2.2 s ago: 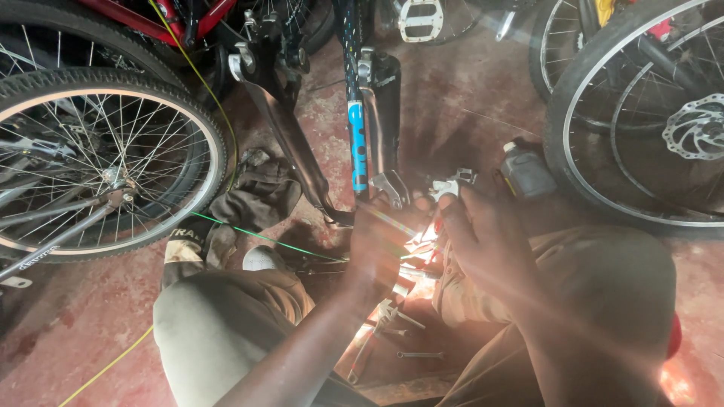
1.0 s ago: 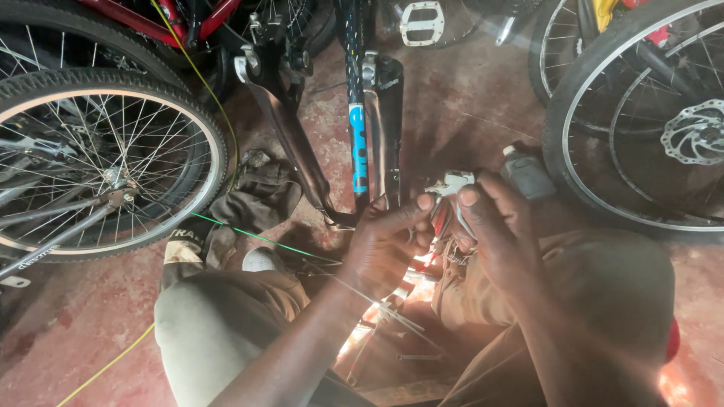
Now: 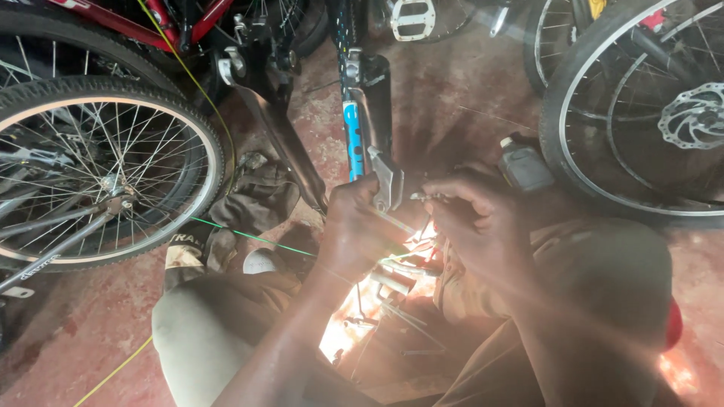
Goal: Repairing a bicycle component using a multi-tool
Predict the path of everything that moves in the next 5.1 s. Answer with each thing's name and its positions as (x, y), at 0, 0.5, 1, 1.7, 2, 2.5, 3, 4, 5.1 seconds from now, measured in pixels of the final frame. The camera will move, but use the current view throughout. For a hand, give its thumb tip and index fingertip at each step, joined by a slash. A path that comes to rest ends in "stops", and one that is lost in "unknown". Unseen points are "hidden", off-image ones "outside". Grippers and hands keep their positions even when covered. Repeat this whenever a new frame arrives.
silver brake lever blade: (430, 198) (465, 184) (440, 203) (413, 227) (433, 209) (425, 216) (418, 222) (414, 201) (443, 213)
grey metal brake lever housing: (386, 181) (376, 176) (397, 185) (398, 184) (389, 180) (387, 181) (387, 179) (365, 174) (385, 182)
left hand: (419, 212)/(415, 197) (403, 212)/(399, 189) (416, 214)/(412, 198) (429, 215)/(418, 211) (426, 210)/(413, 195) (424, 201)/(411, 191) (429, 205)/(413, 193) (395, 172)/(390, 186) (422, 194)/(411, 187)
right hand: (434, 203)/(421, 189) (478, 182)/(469, 175) (457, 200)/(422, 192) (430, 198)/(420, 199) (445, 171)/(451, 200) (433, 190)/(427, 205) (433, 201)/(426, 207) (427, 212)/(406, 185) (448, 187)/(441, 196)

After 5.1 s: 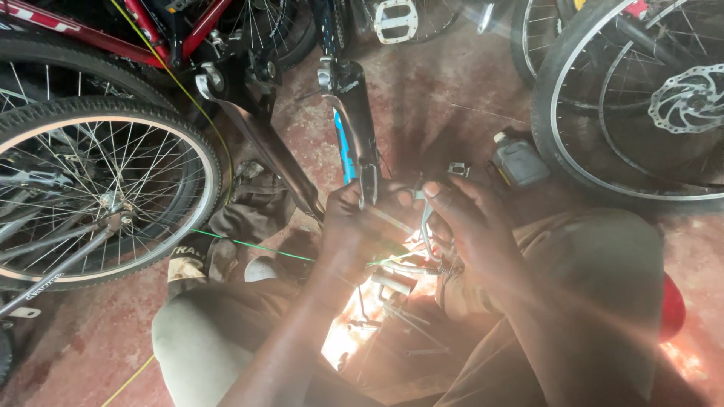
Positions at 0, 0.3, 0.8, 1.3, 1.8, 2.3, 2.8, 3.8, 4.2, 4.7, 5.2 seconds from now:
silver brake lever blade: (427, 213) (430, 208) (442, 207) (425, 203) (432, 199) (436, 201) (440, 204) (437, 206) (435, 207) (432, 213) (432, 215)
grey metal brake lever housing: (369, 184) (354, 179) (381, 190) (369, 184) (368, 187) (367, 185) (368, 186) (375, 183) stops
left hand: (406, 194)/(396, 188) (391, 193)/(379, 195) (411, 215)/(410, 202) (377, 168)/(398, 180) (395, 211)/(409, 181) (396, 200)/(397, 180) (397, 202)/(389, 191) (414, 206)/(395, 192) (427, 227)/(414, 203) (404, 233)/(396, 205) (413, 241)/(402, 205)
right hand: (430, 186)/(424, 195) (432, 181)/(432, 206) (436, 174)/(439, 189) (434, 180)/(435, 195) (430, 195)/(433, 187) (441, 192)/(434, 184) (450, 184)/(433, 194) (443, 188)/(428, 185) (434, 184)/(419, 180) (437, 193)/(420, 189) (434, 194)/(416, 189)

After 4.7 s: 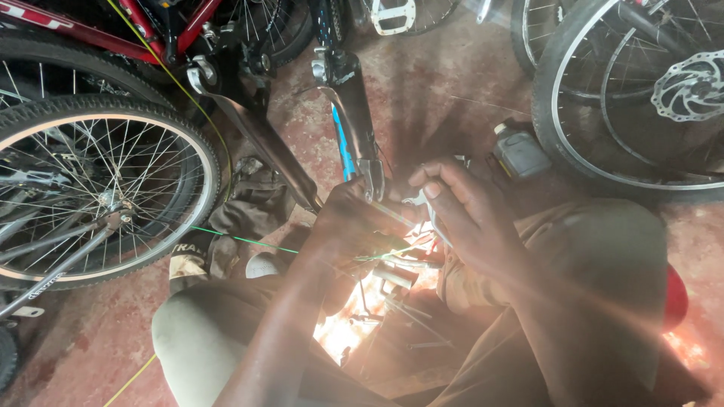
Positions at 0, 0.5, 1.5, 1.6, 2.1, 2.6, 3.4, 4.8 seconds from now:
silver brake lever blade: (429, 206) (428, 208) (431, 210) (431, 210) (424, 213) (427, 209) (420, 191) (442, 182)
grey metal brake lever housing: (373, 180) (375, 180) (381, 182) (381, 182) (376, 178) (374, 177) (357, 166) (373, 168)
left hand: (401, 227)/(392, 199) (409, 235)/(398, 199) (410, 232)/(402, 203) (408, 234)/(400, 205) (414, 233)/(401, 201) (406, 210)/(394, 193) (405, 196)/(384, 176) (391, 180)/(404, 171)
right hand: (433, 186)/(416, 182) (430, 187)/(411, 183) (437, 185)/(419, 184) (435, 186)/(419, 184) (429, 193)/(411, 192) (427, 186)/(413, 184) (405, 191)/(405, 199) (429, 196)/(420, 182)

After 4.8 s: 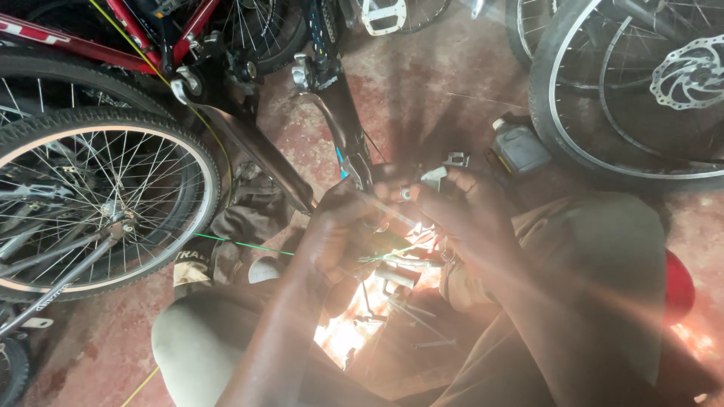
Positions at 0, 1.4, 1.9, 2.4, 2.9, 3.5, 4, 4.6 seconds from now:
silver brake lever blade: (430, 182) (437, 181) (445, 181) (437, 183) (428, 186) (428, 190) (430, 185) (434, 183)
grey metal brake lever housing: (360, 172) (400, 191) (402, 191) (358, 183) (360, 182) (366, 182) (361, 180) (352, 179)
left hand: (377, 183)/(391, 173) (390, 187)/(418, 173) (401, 206)/(412, 193) (354, 186)/(382, 186) (388, 206)/(387, 189) (398, 204)/(390, 195) (388, 202)/(386, 185) (381, 210)/(386, 159)
right hand: (418, 197)/(409, 184) (413, 193)/(418, 209) (413, 194)/(422, 209) (412, 185)/(423, 199) (418, 196)/(415, 194) (413, 185)/(424, 202) (408, 197)/(415, 195) (408, 184)/(430, 203)

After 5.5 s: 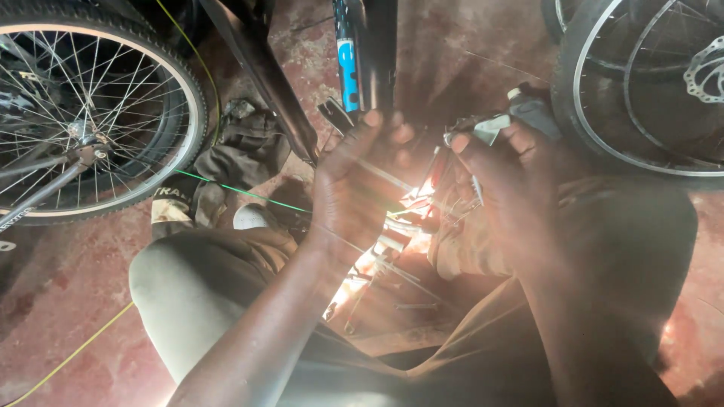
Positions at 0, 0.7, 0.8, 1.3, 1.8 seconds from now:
silver brake lever blade: (482, 138) (484, 136) (481, 139) (475, 142) (468, 145)
grey metal brake lever housing: (337, 118) (389, 132) (396, 140) (389, 137) (390, 135)
left hand: (369, 125)/(381, 116) (433, 154)/(425, 135) (439, 160)/(433, 140) (433, 163)/(423, 140) (427, 158)/(421, 151)
right hand: (462, 148)/(469, 132) (462, 151)/(469, 138) (461, 152)/(463, 135) (465, 155)/(455, 148) (457, 152)/(453, 142)

